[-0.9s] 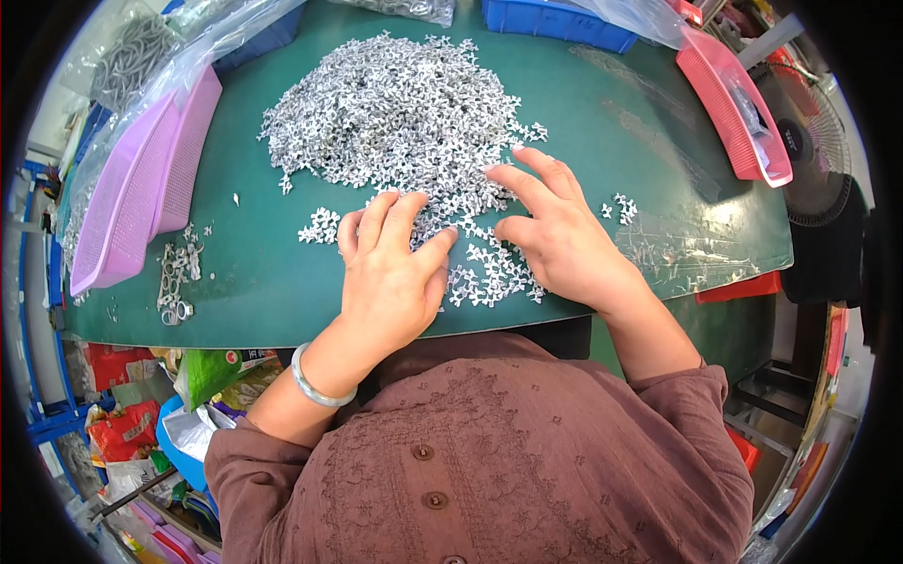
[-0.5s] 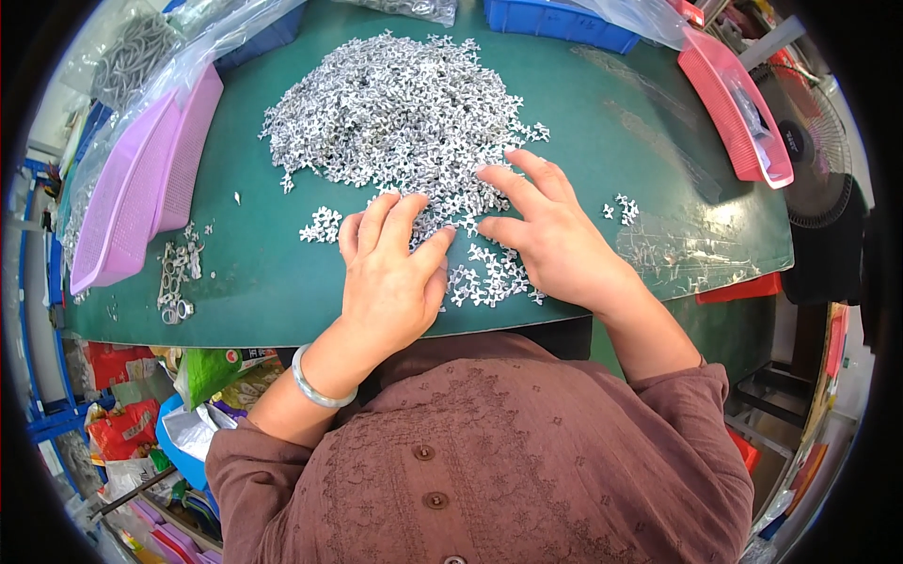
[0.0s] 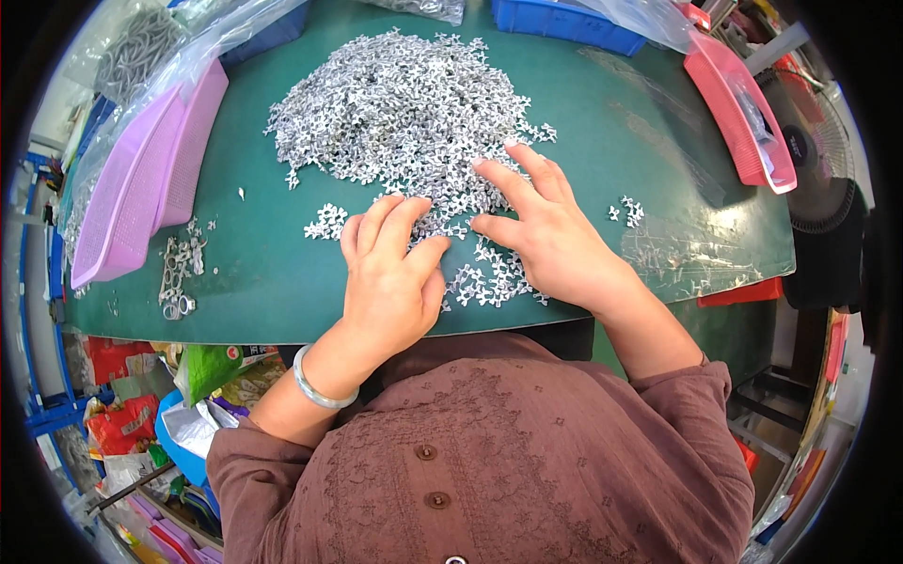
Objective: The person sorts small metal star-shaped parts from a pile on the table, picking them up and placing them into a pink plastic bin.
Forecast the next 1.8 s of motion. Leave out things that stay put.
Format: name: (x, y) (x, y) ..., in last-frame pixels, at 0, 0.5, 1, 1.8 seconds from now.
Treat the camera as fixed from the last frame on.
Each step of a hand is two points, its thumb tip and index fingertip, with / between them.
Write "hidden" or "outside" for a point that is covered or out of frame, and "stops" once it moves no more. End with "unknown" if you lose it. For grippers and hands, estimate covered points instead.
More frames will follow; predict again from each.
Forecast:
small metal star-shaped part: hidden (477, 208) (477, 222) (488, 232)
left hand: (424, 263)/(445, 238) (444, 272)/(472, 245) (436, 255)/(459, 226) (439, 257)/(465, 228)
right hand: (516, 237)/(483, 225) (521, 230)/(498, 222) (527, 233)/(501, 225) (524, 236)/(502, 230)

